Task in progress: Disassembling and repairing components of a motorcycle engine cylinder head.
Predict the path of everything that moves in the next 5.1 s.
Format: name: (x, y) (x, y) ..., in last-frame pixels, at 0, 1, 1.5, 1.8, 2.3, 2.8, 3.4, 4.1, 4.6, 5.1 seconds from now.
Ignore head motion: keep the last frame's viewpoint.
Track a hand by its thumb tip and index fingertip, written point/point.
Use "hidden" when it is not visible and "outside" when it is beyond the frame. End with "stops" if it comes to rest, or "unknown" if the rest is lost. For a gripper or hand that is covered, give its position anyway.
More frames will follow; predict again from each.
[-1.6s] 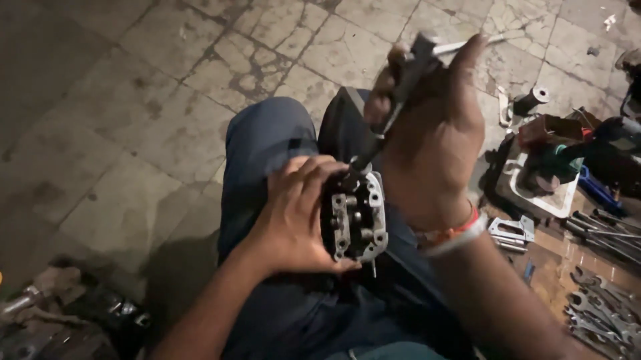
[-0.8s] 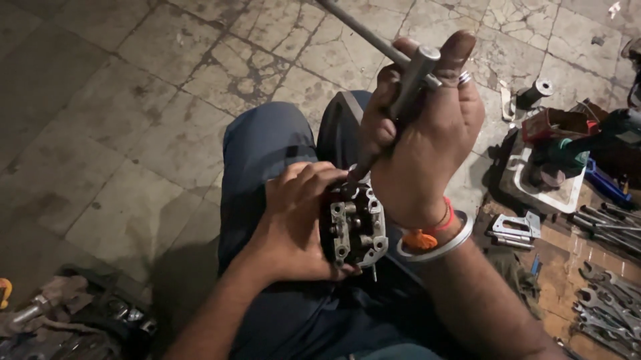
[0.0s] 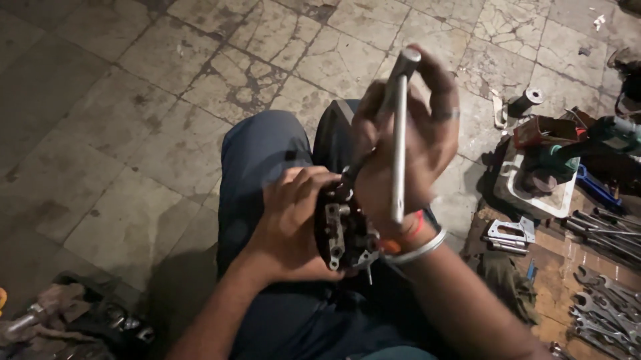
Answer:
C-shaped valve spring compressor: (381, 122) (383, 121) (388, 126) (381, 118) (380, 121) (389, 114) (397, 103) (386, 107) (393, 108) (380, 109)
right hand: (387, 93)/(420, 45) (437, 72)/(378, 104) (431, 87)/(380, 87) (428, 59)/(374, 81) (377, 105)/(407, 62) (390, 88)/(413, 63) (401, 79)/(360, 78) (444, 51)/(380, 94) (387, 87)/(418, 52) (424, 54)/(379, 64)

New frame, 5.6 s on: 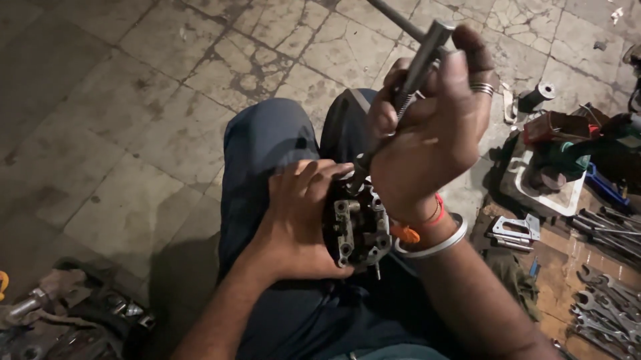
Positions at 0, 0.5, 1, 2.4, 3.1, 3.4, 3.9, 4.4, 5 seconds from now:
C-shaped valve spring compressor: (403, 98) (405, 99) (424, 93) (408, 118) (426, 126) (428, 142) (426, 141) (420, 161) (420, 161)
motorcycle cylinder head: (360, 225) (359, 222) (363, 221) (347, 231) (320, 216) (319, 214) (315, 213) (314, 208) (320, 203)
dark metal rocker arm: hidden hidden hidden (380, 185) (380, 185) (380, 185) (380, 185) (380, 185) (381, 171)
steel rocker shaft pin: hidden hidden hidden (374, 188) (374, 188) (374, 188) (374, 188) (374, 179) (373, 168)
left hand: (355, 262)/(345, 165) (356, 261)/(344, 163) (357, 259)/(347, 163) (354, 262)/(347, 186) (335, 238)/(325, 182) (332, 234)/(320, 180) (334, 237)/(312, 182) (336, 228)/(308, 176) (343, 226)/(314, 166)
right hand: (480, 39)/(442, 35) (458, 40)/(413, 28) (510, 41)/(412, 62) (421, 69)/(424, 78) (418, 126)/(418, 125) (398, 151)/(396, 157) (391, 172)/(385, 163) (383, 196)/(378, 185) (377, 186)/(376, 183)

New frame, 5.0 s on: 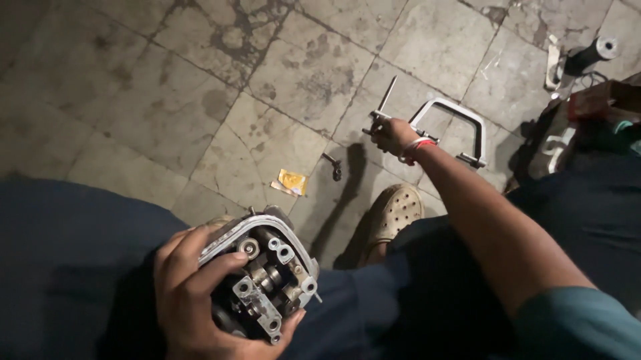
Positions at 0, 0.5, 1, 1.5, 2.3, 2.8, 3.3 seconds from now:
motorcycle cylinder head: (260, 278) (275, 329) (271, 281) (285, 246) (273, 235) stops
dark metal rocker arm: (378, 130) (348, 60) hidden (378, 333) outside (379, 359) (394, 356)
steel rocker shaft pin: (367, 131) (365, 31) hidden hidden outside outside outside
left hand: (296, 300)/(237, 250) (319, 349)/(222, 329) (327, 311)/(193, 288) (353, 306)/(220, 209) (299, 327)/(288, 302) (292, 316)/(282, 292) (323, 327)/(308, 310)
right hand: (374, 139)/(374, 133) (356, 44)/(347, 32) (451, 198)/(428, 159) (387, 248)/(385, 218) (355, 302)/(396, 288) (363, 294)/(385, 269) (373, 305)/(395, 289)

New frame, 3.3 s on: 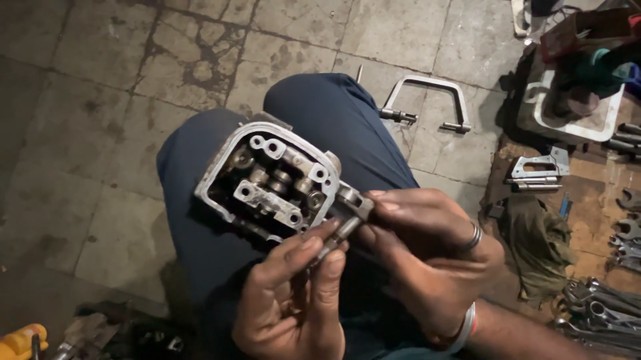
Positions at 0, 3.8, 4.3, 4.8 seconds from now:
left hand: (332, 259)/(315, 244) (281, 130)/(283, 140) (276, 136)/(279, 145) unknown
right hand: (374, 232)/(387, 209) (570, 338)/(581, 340) (561, 336)/(577, 330) (553, 328)/(552, 322)

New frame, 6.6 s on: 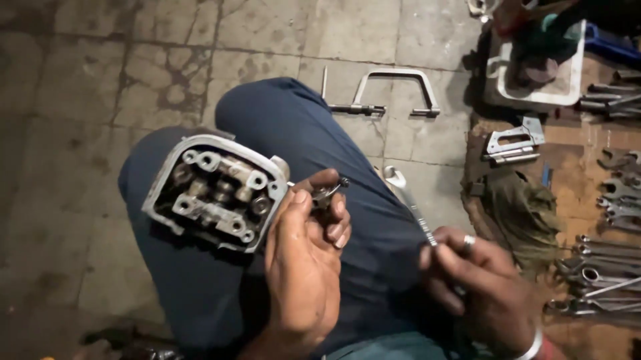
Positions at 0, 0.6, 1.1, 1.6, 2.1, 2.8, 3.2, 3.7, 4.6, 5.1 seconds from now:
dark metal rocker arm: (327, 193) (303, 207) (320, 224) (337, 244) (351, 252) (345, 276) (345, 271) (341, 287) (327, 285) (255, 307)
silver ring spanner: (416, 215) (364, 228) (385, 233) (395, 258) (404, 262) (405, 277) (402, 254) (400, 270) (386, 260) (331, 288)
left hand: (302, 195)/(335, 179) (278, 202)/(311, 189) (299, 202)/(339, 205) (318, 214)/(340, 259) (335, 222)/(348, 268) (330, 241)/(337, 296) (325, 240)/(340, 293) (313, 257)/(336, 308) (297, 247)/(321, 299) (239, 263)/(241, 333)
right hand: (449, 247)/(432, 259) (395, 256)/(382, 274) (408, 249)/(399, 258) (400, 269)/(423, 280) (399, 269)/(426, 277) (401, 285)/(430, 288) (393, 261)/(426, 260) (391, 276)/(421, 270) (380, 268)/(403, 253) (338, 196)/(333, 162)

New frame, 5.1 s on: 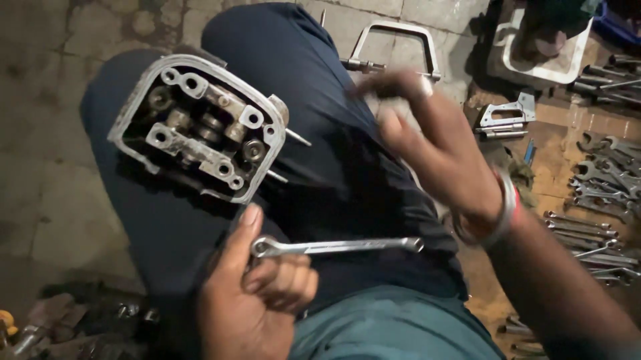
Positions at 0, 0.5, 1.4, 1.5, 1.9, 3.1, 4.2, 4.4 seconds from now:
motorcycle cylinder head: (198, 128) (196, 113) hidden hidden hidden (408, 103) stops
dark metal rocker arm: (254, 259) (177, 308) (118, 129) (125, 123) hidden hidden (260, 129) (259, 122)
silver ring spanner: (339, 245) (262, 270) (213, 116) (215, 110) (252, 93) (273, 134) (276, 114) (284, 28)
left hand: (239, 212)/(238, 285) (165, 264)/(173, 340) (95, 87)/(111, 163) (102, 82)/(116, 153) (195, 81)/(204, 104) (247, 119)/(259, 135) (252, 122)/(259, 124) (249, 110)/(251, 110)
right hand: (370, 139)/(360, 104) (222, 178)/(173, 48) (441, 87)/(477, 74) (435, 86)/(468, 72) (384, 86)/(400, 69) (271, 133)/(276, 144) (276, 115)/(277, 128) (280, 28)/(286, 48)

